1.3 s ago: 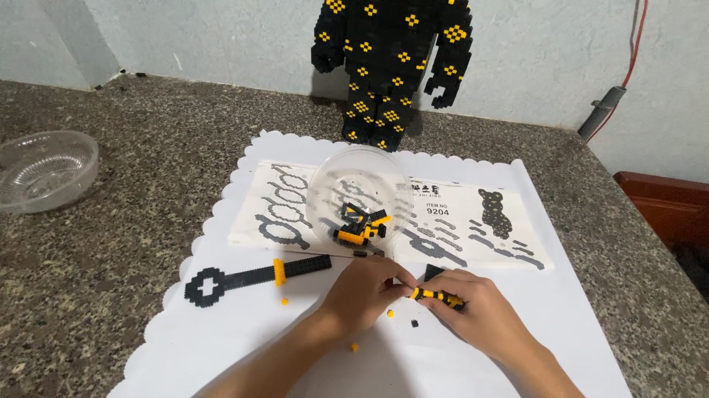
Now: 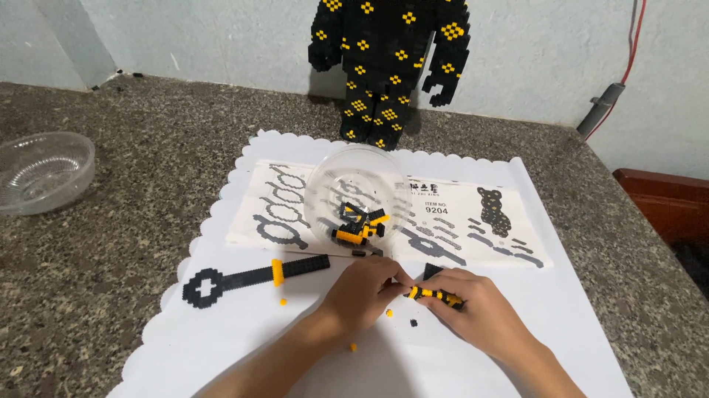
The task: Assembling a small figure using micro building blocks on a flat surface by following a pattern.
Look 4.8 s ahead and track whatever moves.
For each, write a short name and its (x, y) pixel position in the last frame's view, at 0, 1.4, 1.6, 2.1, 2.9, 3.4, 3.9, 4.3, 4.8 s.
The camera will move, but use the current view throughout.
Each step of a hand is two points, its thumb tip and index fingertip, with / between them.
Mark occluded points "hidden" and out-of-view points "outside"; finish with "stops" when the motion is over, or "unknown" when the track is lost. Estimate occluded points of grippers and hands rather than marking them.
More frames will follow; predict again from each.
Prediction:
small white plastic hammer: hidden hidden hidden hidden hidden hidden (396, 293) (407, 270) (415, 273)
left hand: (406, 286)/(408, 287) (403, 286)/(404, 293) (395, 286)/(405, 292) (392, 289)/(399, 296) (383, 295)/(407, 295) (406, 287)/(414, 283) (397, 279)/(411, 263) (399, 270)/(401, 277) (399, 285)/(398, 290)

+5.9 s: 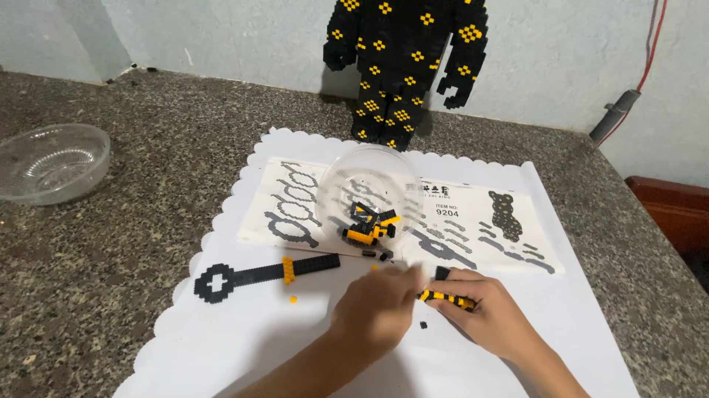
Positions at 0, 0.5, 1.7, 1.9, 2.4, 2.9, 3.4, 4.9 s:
small white plastic hammer: (427, 271) (428, 270) (324, 283) (324, 283) (324, 283) (324, 283) (324, 283) hidden
tiny yellow brick: (399, 315) (399, 315) (399, 315) (401, 311) (415, 289) (414, 292) (421, 302) (424, 302)
left hand: (406, 290)/(412, 289) (419, 290)/(421, 279) (396, 322)/(395, 310) (397, 317)/(394, 309) (409, 289)/(408, 290) (411, 294)/(415, 291) (414, 307)/(417, 302) (415, 296)/(404, 308)

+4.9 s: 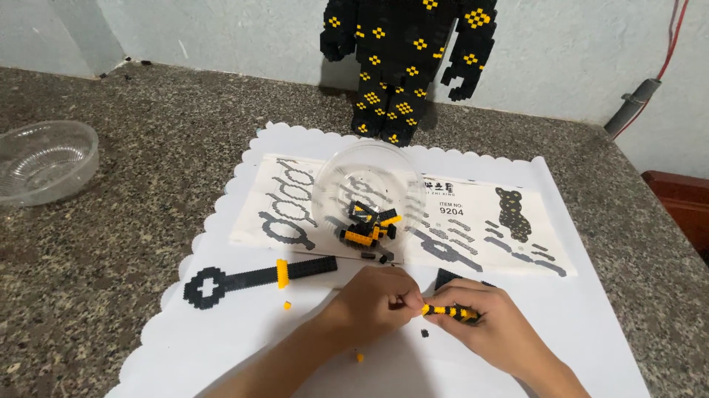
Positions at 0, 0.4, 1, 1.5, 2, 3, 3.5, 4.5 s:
small white plastic hammer: hidden hidden hidden (400, 287) (425, 279) (430, 283) stops
left hand: (415, 301)/(402, 314) (412, 306)/(414, 310) (413, 304)/(416, 300) (384, 290)/(396, 277) (413, 279)/(414, 280) (421, 286)/(418, 287) (417, 290)/(418, 291) (413, 300)/(409, 300)

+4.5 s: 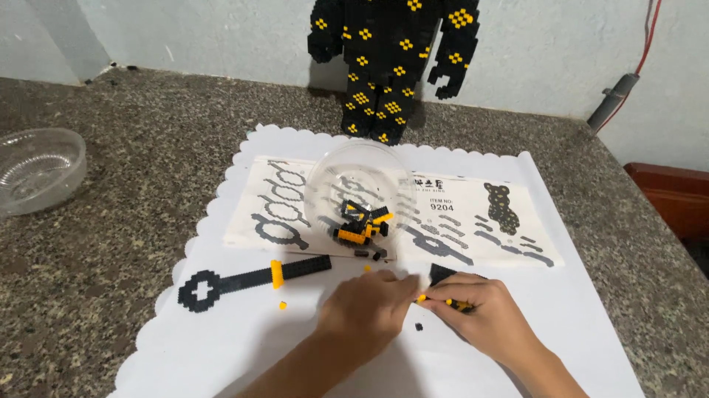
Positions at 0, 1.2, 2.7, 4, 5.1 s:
small white plastic hammer: (422, 282) hidden (315, 294) (315, 294) (393, 284)
left hand: (407, 296)/(404, 296) (399, 291)/(401, 285) (417, 296)/(416, 300) (414, 297)/(409, 308) (387, 278)/(394, 278)
right hand: (426, 304)/(417, 299) (448, 289)/(431, 273) (430, 310)/(424, 304) (432, 310)/(421, 307) (433, 308)/(419, 298)

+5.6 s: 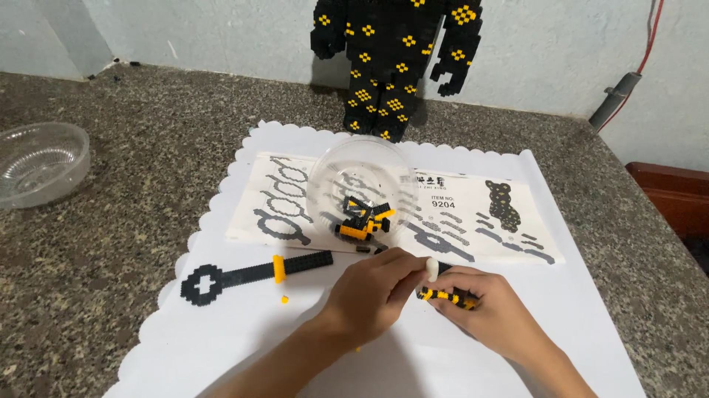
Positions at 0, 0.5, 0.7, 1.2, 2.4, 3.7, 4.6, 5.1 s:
small white plastic hammer: (430, 269) (439, 274) (436, 269) hidden (380, 291) stops
left hand: (418, 275)/(424, 272) (424, 281)/(434, 270) (426, 277)/(433, 272) (409, 262)/(415, 246) (365, 262)/(358, 275) (422, 286)/(424, 282) (417, 293)/(422, 287) (416, 292)/(421, 287)
right hand: (435, 302)/(423, 291) (434, 301)/(428, 298) (435, 301)/(428, 297) (434, 299)/(428, 280) (442, 290)/(427, 278) (445, 292)/(431, 281) stops

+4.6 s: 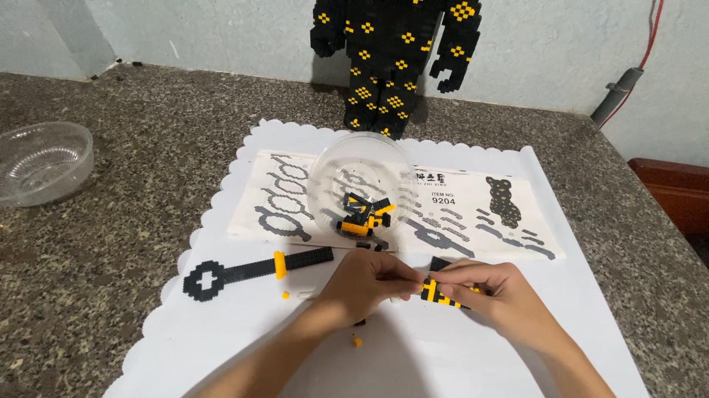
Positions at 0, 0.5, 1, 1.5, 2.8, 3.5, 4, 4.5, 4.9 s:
left hand: (417, 287)/(422, 281) (415, 287)/(421, 282) (382, 267)/(388, 265) (346, 256)/(356, 256) (376, 256)/(374, 241) (372, 259)/(377, 251) (369, 252)/(363, 255) (414, 276)/(417, 278) (421, 278)/(424, 281)
right hand: (442, 289)/(426, 281) (441, 290)/(425, 280) (440, 291)/(427, 279) (441, 293)/(417, 277) (426, 298)/(410, 282) (422, 296)/(409, 281) (422, 300)/(410, 281) (434, 275)/(424, 279) (437, 281)/(431, 288)

